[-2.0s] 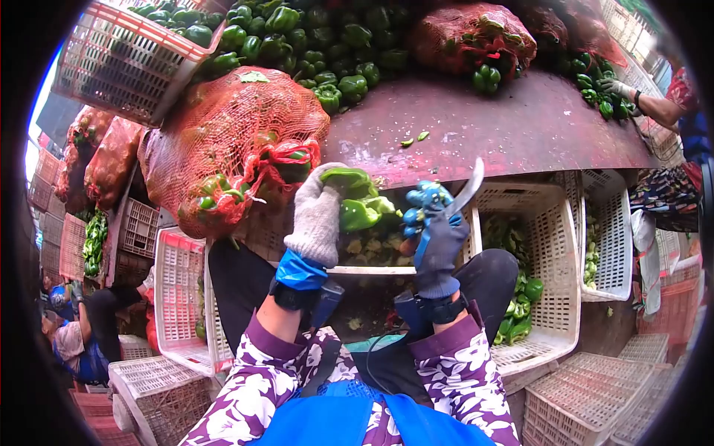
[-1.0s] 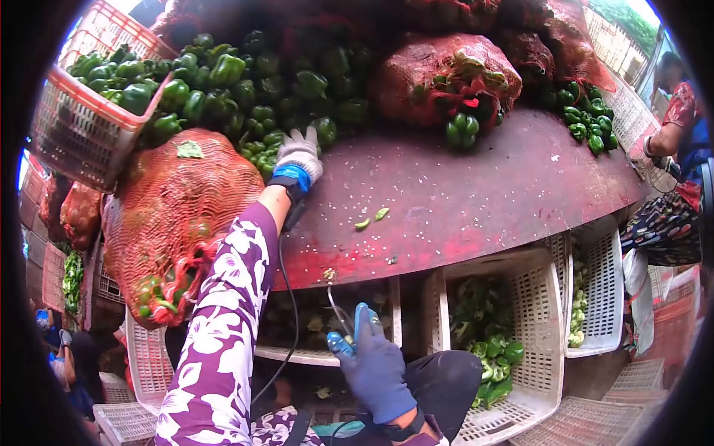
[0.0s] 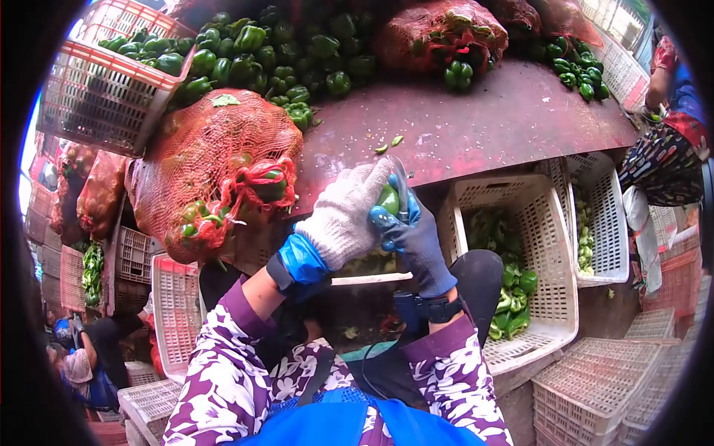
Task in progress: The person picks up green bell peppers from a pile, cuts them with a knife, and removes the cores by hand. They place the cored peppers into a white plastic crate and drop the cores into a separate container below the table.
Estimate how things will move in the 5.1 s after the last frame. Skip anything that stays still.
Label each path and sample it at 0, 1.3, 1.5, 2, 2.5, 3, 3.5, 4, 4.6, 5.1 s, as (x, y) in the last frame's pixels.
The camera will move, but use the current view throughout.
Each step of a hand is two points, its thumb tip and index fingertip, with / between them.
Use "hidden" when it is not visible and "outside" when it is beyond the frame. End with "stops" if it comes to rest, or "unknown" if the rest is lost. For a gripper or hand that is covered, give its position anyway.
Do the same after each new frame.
curved knife with wooden handle: (403, 201) (510, 235) (444, 199) (430, 195) (409, 211) (410, 213) (408, 214) (393, 212) (410, 218) (473, 267)
green bell pepper: (387, 198) (333, 171) (368, 163) (400, 195) (387, 214) (377, 216) (370, 231) (372, 225) (365, 238) (531, 230)
left hand: (383, 219)/(386, 161) (329, 169)/(331, 144) (364, 161)/(355, 134) (385, 205)/(384, 152) (377, 220)/(375, 192) (373, 218)/(367, 181) (359, 230)/(363, 198) (365, 228)/(352, 209) (352, 232)/(364, 211) (361, 220)/(360, 185)
right hand: (371, 213)/(390, 180) (537, 229)/(517, 166) (436, 202)/(420, 180) (404, 215)/(402, 202) (387, 226)/(397, 214) (382, 223)/(379, 212) (379, 235)/(373, 221) (373, 236)/(374, 209) (383, 234)/(374, 218) (523, 232)/(505, 183)

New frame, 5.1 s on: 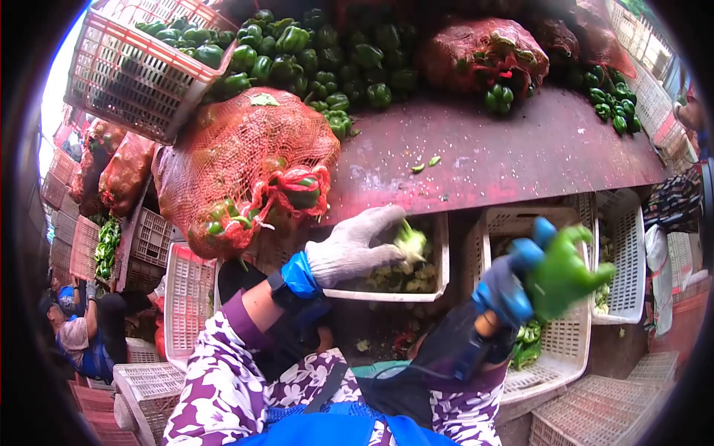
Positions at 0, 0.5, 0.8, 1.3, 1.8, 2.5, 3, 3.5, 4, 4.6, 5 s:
curved knife with wooden handle: (502, 303) (518, 240) (484, 227) (431, 210) (389, 195) (390, 199) (392, 204) (387, 200) (414, 192) (400, 197) (390, 200)
green bell pepper: (337, 124) (352, 146) (362, 160) (379, 185) (375, 180) (377, 180) (379, 185) (375, 190) (371, 194) (374, 198) (362, 213)
left hand: (394, 241)/(397, 205) (345, 126)/(346, 113) (364, 137)/(363, 121) (382, 201)/(367, 160) (372, 188)/(361, 165) (373, 187)/(363, 165) (373, 177)/(362, 168) (357, 191)/(353, 172) (359, 194)/(359, 172) (366, 203)/(363, 175) (352, 217)/(356, 181)
right hand: (554, 273)/(544, 223) (532, 235)/(507, 206) (470, 220)/(455, 214) (420, 203)/(408, 200) (382, 200)/(377, 210) (379, 206)/(381, 218) (382, 210)/(386, 219) (377, 212)/(379, 220) (386, 202)/(401, 193) (377, 203)/(379, 191) (371, 214)/(371, 203)

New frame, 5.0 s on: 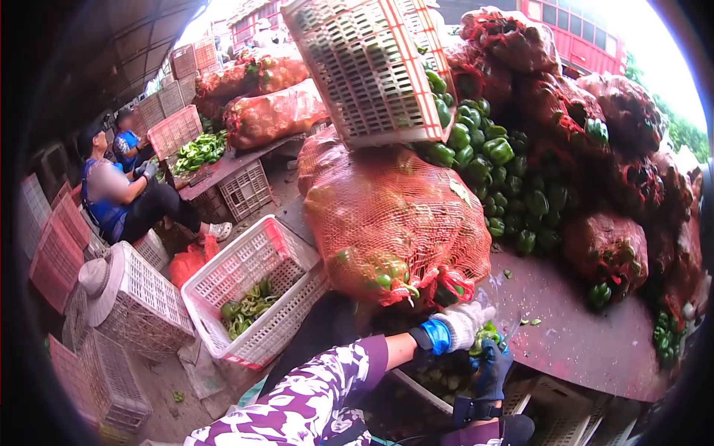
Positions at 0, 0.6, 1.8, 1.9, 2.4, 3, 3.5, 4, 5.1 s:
curved knife with wooden handle: (505, 338) (540, 365) (514, 366) (513, 365) (504, 358) (514, 371) (561, 425) (528, 369) (523, 356)
green bell pepper: (484, 337) (481, 324) (491, 363) (490, 361) (482, 359) (479, 374) (579, 443) hidden hidden
green bell pepper: (525, 241) (525, 241) (525, 241) (525, 241) (525, 241) (525, 241) (525, 241) (528, 240) (499, 329)
left hand: (473, 334)/(492, 310) (481, 334)/(488, 304) (482, 368)/(496, 337) (479, 367)/(493, 339) (468, 362)/(471, 347) (477, 364)/(492, 339) (479, 375)/(485, 361) (532, 250)/(531, 235) (516, 321)/(502, 315)
right hand: (486, 340)/(490, 331) (529, 379)/(524, 356) (495, 368)/(492, 357) (490, 370)/(487, 358) (470, 371)/(477, 355) (492, 379)/(490, 360) (582, 420)/(600, 392) (525, 370)/(510, 362) (510, 358)/(509, 352)

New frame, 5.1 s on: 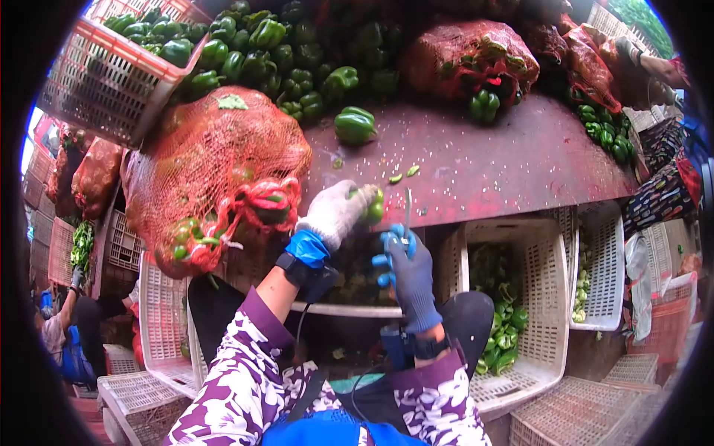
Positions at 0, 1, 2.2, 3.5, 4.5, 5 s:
curved knife with wooden handle: (406, 226) (364, 221) (362, 247) (408, 225) (399, 240) (388, 255)
green bell pepper: (370, 205) (362, 204) (360, 214) (374, 227) (372, 243) (369, 254)
left hand: (371, 191)/(357, 191) (347, 199)/(343, 193) (343, 216)/(345, 200) (350, 225)/(353, 215) (349, 238)/(351, 203) (359, 263)/(366, 229)
right hand: (385, 239)/(388, 229) (353, 229)/(362, 235) (351, 259)/(359, 267) (381, 220)/(386, 216) (384, 246)/(370, 241) (367, 265)/(361, 261)

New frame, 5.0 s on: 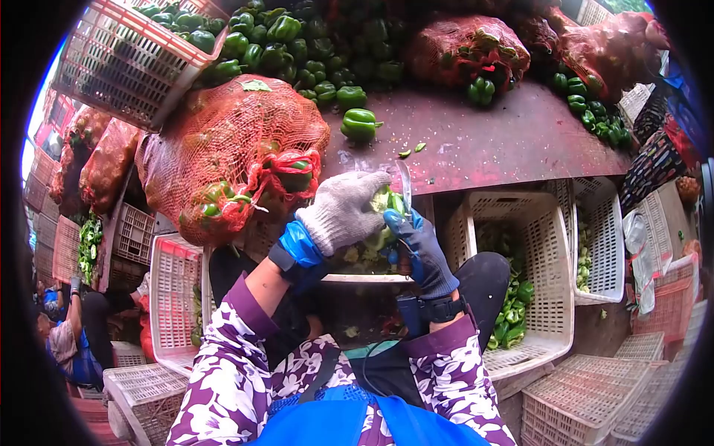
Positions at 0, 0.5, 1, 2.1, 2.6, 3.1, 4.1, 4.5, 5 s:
curved knife with wooden handle: (406, 203) (424, 195) (479, 198) (421, 188) (413, 159) (399, 179) (387, 183) (411, 177) (395, 178)
green bell pepper: (388, 206) (391, 220) (544, 277) hidden hidden hidden hidden hidden hidden
green bell pepper with stem: (359, 125) (359, 125) (366, 120) (388, 149) (389, 162) (393, 169) (383, 169) (358, 186) (374, 186)
thin brown strand: hidden hidden (503, 235) (467, 224) hidden hidden hidden hidden hidden
left hand: (381, 212)/(387, 181) (359, 180)/(366, 169) (382, 128)/(362, 99) (385, 152)/(380, 127) (385, 178)/(372, 135) (385, 184)/(379, 141) (388, 177)/(373, 148) (350, 184)/(351, 161) (366, 184)/(362, 172)
right hand: (389, 210)/(382, 212) (417, 211)/(399, 196) (485, 193)/(460, 179) (407, 193)/(400, 194) (400, 172)/(398, 174) (389, 194)/(389, 202) (379, 192)/(375, 199) (392, 180)/(387, 187) (392, 186)/(383, 184)

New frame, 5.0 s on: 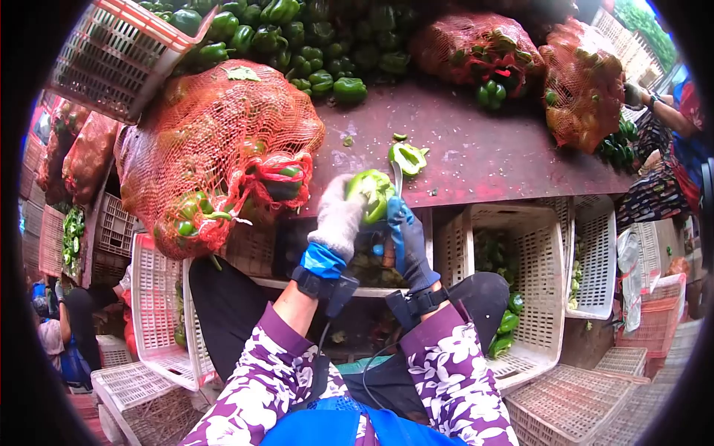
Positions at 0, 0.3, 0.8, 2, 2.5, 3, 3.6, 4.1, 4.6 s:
curved knife with wooden handle: (397, 192) (404, 210) (402, 229) (451, 231) (486, 237) (470, 235) (475, 225) (485, 226) (478, 216)
green bell pepper with stem: (371, 196) (380, 221) (379, 234) (398, 240) (535, 317) hidden hidden hidden hidden
cut green pepper top: (407, 158) (407, 158) (407, 158) (407, 158) (416, 160) (579, 265) hidden hidden hidden
left hand: (364, 195)/(360, 180) (366, 211)/(375, 176) (372, 239)/(368, 217) (350, 218)/(345, 207) (398, 166)/(408, 153) (485, 211)/(484, 185) (358, 250)/(360, 240) (344, 244)/(361, 219) (367, 92)/(354, 75)
right hand: (394, 201)/(383, 196) (404, 207)/(382, 219) (372, 249)/(384, 215) (424, 246)/(419, 217) (505, 222)/(470, 210) (492, 223)/(456, 210) (478, 213)/(461, 201) (487, 214)/(463, 205) (473, 208)/(450, 204)

